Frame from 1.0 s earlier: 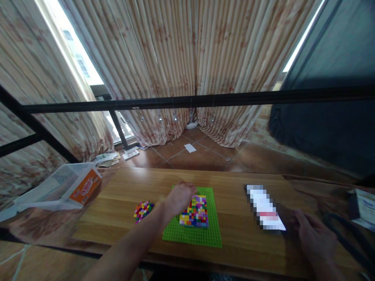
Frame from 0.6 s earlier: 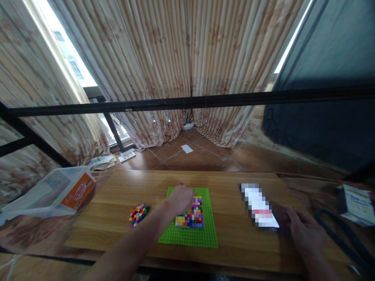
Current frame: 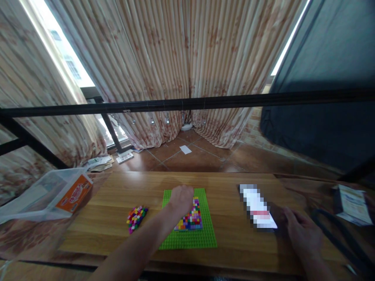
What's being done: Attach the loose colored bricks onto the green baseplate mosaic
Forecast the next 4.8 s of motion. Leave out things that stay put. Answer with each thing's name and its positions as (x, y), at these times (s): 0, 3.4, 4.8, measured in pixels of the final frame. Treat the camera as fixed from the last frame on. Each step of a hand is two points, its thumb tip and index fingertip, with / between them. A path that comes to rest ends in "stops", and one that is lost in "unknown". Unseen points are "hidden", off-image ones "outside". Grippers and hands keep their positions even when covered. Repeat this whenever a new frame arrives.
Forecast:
left hand: (187, 199)/(190, 198) (169, 203)/(174, 202) (185, 203)/(189, 194)

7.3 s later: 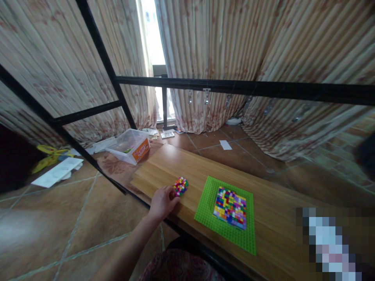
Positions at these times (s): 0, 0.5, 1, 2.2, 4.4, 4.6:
small red brick: hidden (182, 186) (216, 189) (236, 193) hidden hidden
left hand: (177, 198)/(175, 198) (181, 192)/(183, 189) (215, 189)/(216, 192) (234, 192)/(236, 197) (232, 185)/(235, 187) (197, 168)/(200, 167)

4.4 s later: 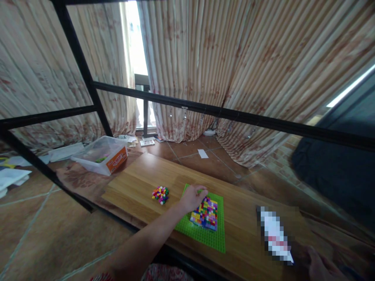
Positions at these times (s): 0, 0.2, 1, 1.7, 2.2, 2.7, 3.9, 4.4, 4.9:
small purple brick: hidden hidden (162, 201) (161, 201) (162, 202) (163, 205) (211, 200) (210, 199) hidden
left hand: (206, 191)/(209, 193) (176, 177)/(179, 176) (149, 180)/(152, 181) stops

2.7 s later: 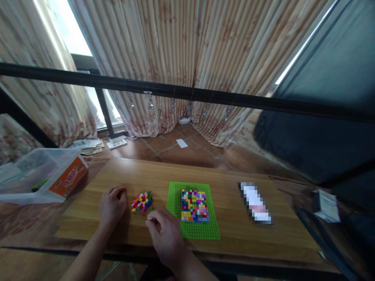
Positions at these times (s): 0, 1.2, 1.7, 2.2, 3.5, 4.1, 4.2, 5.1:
small green brick: hidden (153, 211) (153, 211) (153, 211) (153, 211) hidden hidden (201, 191)
small purple brick: (146, 219) (198, 194) (198, 192) hidden hidden hidden hidden hidden
right hand: (149, 221)/(146, 225) (201, 195)/(197, 194) (199, 195)/(197, 193) (200, 192)/(200, 190) (203, 194)/(199, 196) (154, 212)/(149, 213) (154, 213)/(148, 215) (202, 192)/(200, 191)

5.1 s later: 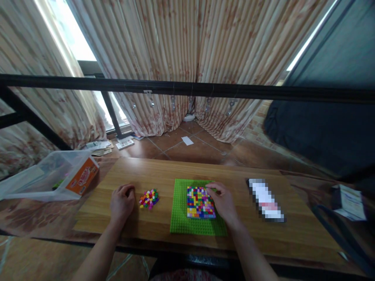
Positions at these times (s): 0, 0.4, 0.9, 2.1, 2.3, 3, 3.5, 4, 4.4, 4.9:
right hand: (207, 189)/(205, 188) (205, 188)/(203, 188) (204, 189)/(202, 189) (201, 187)/(200, 191) (202, 185)/(202, 188) (159, 203)/(156, 204) (167, 207)/(162, 207) (209, 196)/(208, 195) (205, 192)/(205, 192) (204, 191)/(204, 187)

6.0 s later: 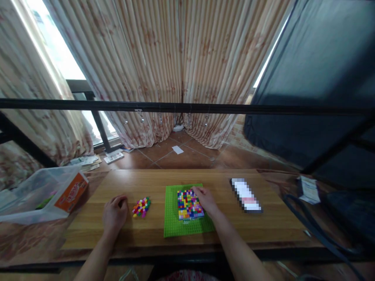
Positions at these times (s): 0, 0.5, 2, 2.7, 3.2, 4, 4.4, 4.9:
small pink brick: hidden hidden (144, 218) (156, 219) (198, 190) (195, 189) stops
right hand: (193, 187)/(189, 193) (191, 188)/(189, 194) (146, 219)/(144, 220) (158, 221)/(154, 223) (198, 189)/(195, 189) (196, 191)/(193, 189) (195, 190)/(193, 187) (194, 190)/(193, 185)

